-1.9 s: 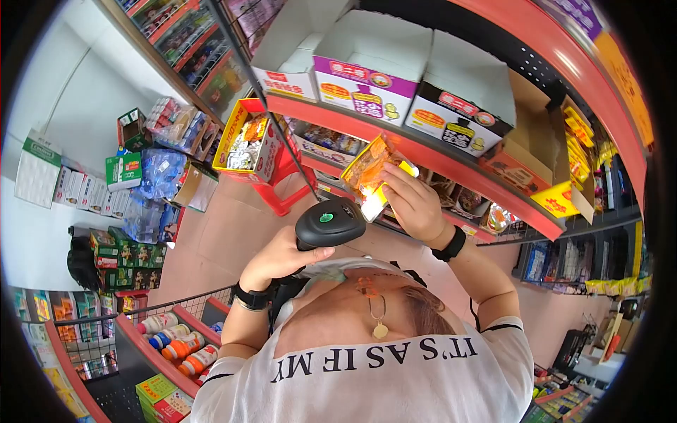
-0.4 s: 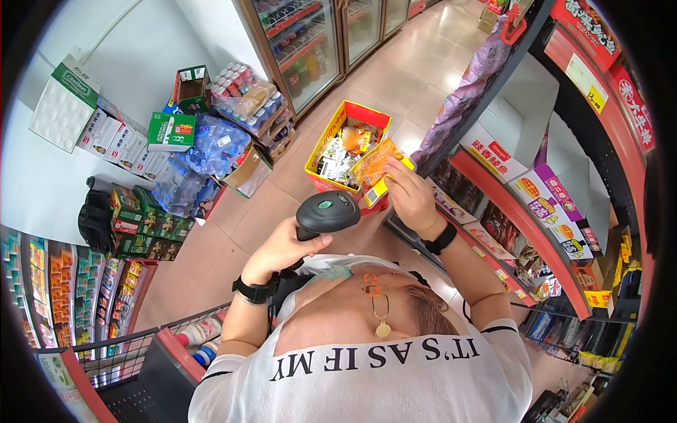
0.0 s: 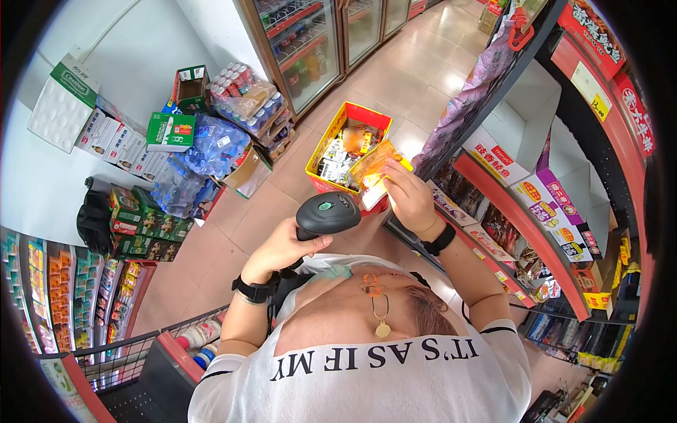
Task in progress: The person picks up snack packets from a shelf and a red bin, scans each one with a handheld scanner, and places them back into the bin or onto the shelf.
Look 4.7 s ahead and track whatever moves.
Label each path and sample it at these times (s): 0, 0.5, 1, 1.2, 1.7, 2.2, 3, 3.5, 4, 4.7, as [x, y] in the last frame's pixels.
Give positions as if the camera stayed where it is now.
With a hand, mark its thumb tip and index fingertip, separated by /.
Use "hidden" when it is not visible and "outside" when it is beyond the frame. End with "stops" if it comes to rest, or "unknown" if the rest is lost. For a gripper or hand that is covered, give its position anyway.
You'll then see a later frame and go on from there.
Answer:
black handheld barcode scanner: [327, 214] [314, 204] [262, 233] [258, 242] [336, 216] [481, 254] [506, 290] [514, 294] [520, 301] [498, 309]
orange and yellow snack packet: [379, 171] [378, 189] [364, 154] [357, 138] [394, 141] hidden hidden hidden hidden hidden
orange and yellow snack packet: hidden hidden hidden hidden hidden hidden [612, 279] [622, 311] [554, 309] [525, 285]
left hand: [331, 241]/[331, 229] [322, 229]/[318, 225] [273, 251]/[271, 252] [271, 260]/[269, 259] [340, 242]/[336, 238] [472, 276]/[469, 270] [499, 311]/[497, 299] [506, 315]/[505, 303] [516, 323]/[509, 313] [497, 331]/[486, 321]
right hand: [391, 187]/[390, 182] [393, 190]/[393, 185] [374, 158]/[368, 153] [376, 143]/[369, 141] [418, 218]/[416, 217] [564, 283]/[565, 278] [612, 289]/[613, 286] [620, 325]/[620, 326] [555, 317]/[559, 312] [525, 291]/[527, 285]

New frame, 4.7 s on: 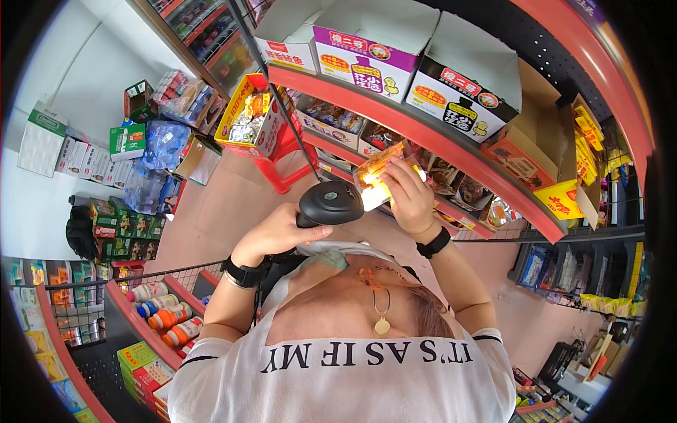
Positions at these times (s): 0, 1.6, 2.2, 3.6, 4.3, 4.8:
black handheld barcode scanner: [331, 204] [139, 164] [200, 110] [349, 168] [353, 165] [314, 186]
orange and yellow snack packet: [384, 174] [265, 108] hidden hidden hidden hidden
orange and yellow snack packet: hidden hidden hidden [586, 167] [489, 192] [375, 163]
left hand: [331, 232]/[326, 224] [143, 170]/[144, 172] [196, 126]/[199, 125] [344, 191]/[342, 187] [349, 194]/[347, 184] [313, 212]/[315, 200]
right hand: [391, 184]/[388, 175] [273, 118]/[275, 120] [300, 143]/[302, 144] [588, 180]/[598, 176] [502, 217]/[510, 224] [388, 198]/[391, 193]

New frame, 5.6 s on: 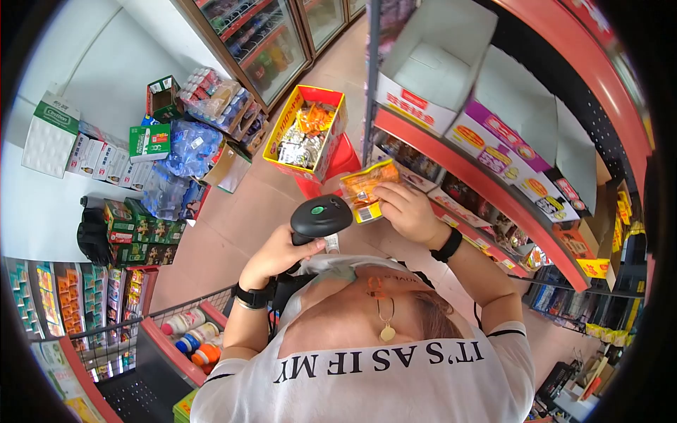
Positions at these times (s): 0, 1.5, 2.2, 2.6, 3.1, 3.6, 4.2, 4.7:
black handheld barcode scanner: [320, 217] [265, 169] [444, 219] [459, 236] [465, 246] [471, 256] [451, 249] [367, 246]
orange and yellow snack packet: hidden hidden hidden [611, 240] [619, 249] [619, 250] [608, 255] [457, 228]
left hand: [326, 245]/[325, 237] [266, 191]/[266, 190] [434, 241]/[432, 236] [453, 259]/[447, 257] [458, 271]/[457, 254] [466, 280]/[462, 267] [448, 275]/[441, 268] [378, 271]/[370, 268]
right hand: [386, 209]/[388, 205] [357, 173]/[356, 171] [620, 256]/[623, 250] [610, 252]/[617, 240] [620, 261]/[626, 254] [626, 265]/[630, 266] [605, 277]/[606, 252] [476, 244]/[473, 230]

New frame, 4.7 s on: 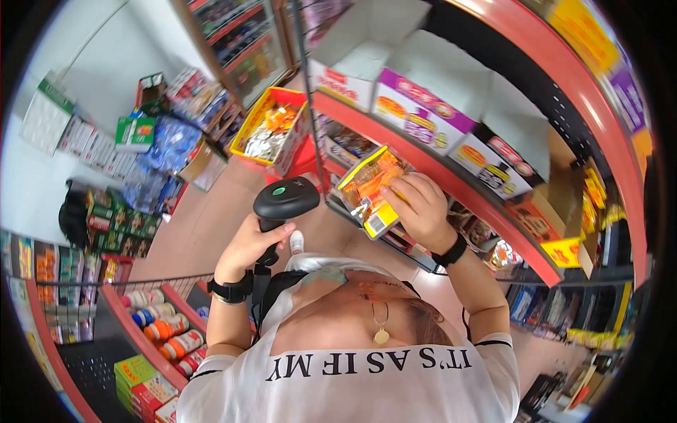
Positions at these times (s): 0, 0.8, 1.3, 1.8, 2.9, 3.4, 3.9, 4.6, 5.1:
black handheld barcode scanner: [286, 201] [213, 161] [193, 144] [160, 170] [227, 132] [339, 164] [378, 198] [387, 213] [385, 220]
orange and yellow snack packet: [376, 188] [243, 127] [246, 113] [280, 124] hidden hidden hidden hidden hidden
left hand: [294, 226]/[290, 225] [213, 179]/[215, 182] [192, 158]/[195, 164] [164, 180]/[164, 184] [224, 150]/[225, 150] [327, 182]/[326, 180] [373, 219]/[369, 216] [384, 236]/[380, 231] [382, 242]/[378, 238]
right hand: [398, 205]/[391, 187] [253, 135]/[246, 124] [252, 118]/[252, 110] [281, 127]/[281, 127] [328, 160]/[328, 154] [564, 205]/[566, 198] [584, 227]/[587, 214] [587, 232]/[590, 218] [587, 232]/[592, 217]

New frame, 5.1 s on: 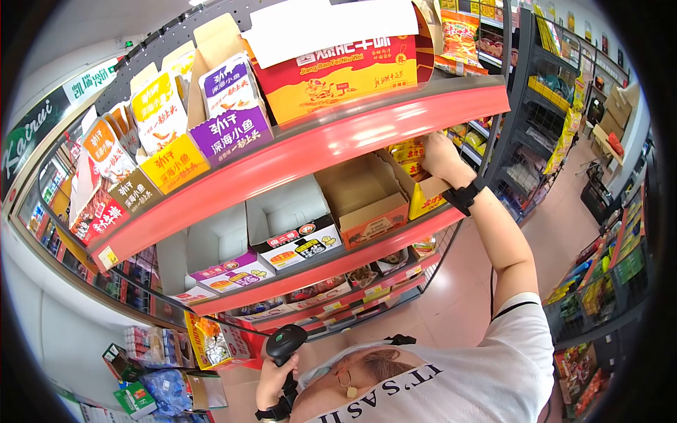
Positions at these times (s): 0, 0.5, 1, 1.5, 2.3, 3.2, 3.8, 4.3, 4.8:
black handheld barcode scanner: [286, 343] [287, 346] [285, 346] [279, 344] [255, 375] [181, 382] [167, 383] [172, 403] [177, 422]
orange and yellow snack packet: hidden [430, 142] [428, 142] [381, 219] [250, 331] [179, 350] [169, 351] [208, 331] [206, 324]
left hand: [297, 356]/[296, 355] [299, 360]/[297, 358] [297, 360]/[295, 359] [293, 360]/[290, 353] [268, 390]/[264, 380] [189, 393]/[189, 386] [173, 393]/[175, 387] [178, 410]/[182, 413] outside
right hand: [428, 156]/[418, 143] [419, 161]/[420, 153] [429, 163]/[424, 152] [412, 227]/[400, 217] [267, 333]/[253, 329] [188, 351]/[180, 346] [175, 350]/[168, 347] [209, 326]/[208, 325] [207, 317]/[210, 317]

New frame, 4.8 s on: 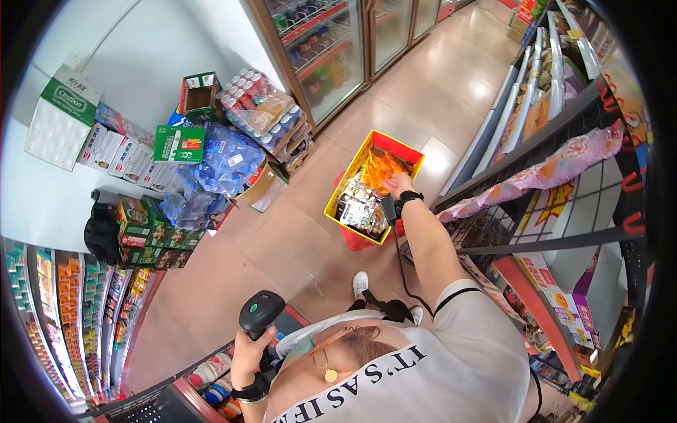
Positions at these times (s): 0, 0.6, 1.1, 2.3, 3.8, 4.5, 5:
black handheld barcode scanner: [261, 312] [384, 283] [497, 331] [513, 363] [480, 390] [408, 342] [307, 305]
orange and yellow snack packet: hidden hidden hidden [608, 352] [533, 359] [464, 292] [396, 215]
left hand: [274, 328]/[272, 325] [380, 309]/[376, 303] [484, 349]/[482, 344] [503, 379]/[499, 374] [473, 409]/[474, 391] [409, 368]/[407, 348] [317, 329]/[311, 327]
right hand: [395, 174]/[393, 173] [458, 285]/[457, 276] [588, 380]/[592, 374] [596, 364]/[603, 356] [527, 371]/[532, 367] [468, 307]/[468, 297] [412, 215]/[411, 213]

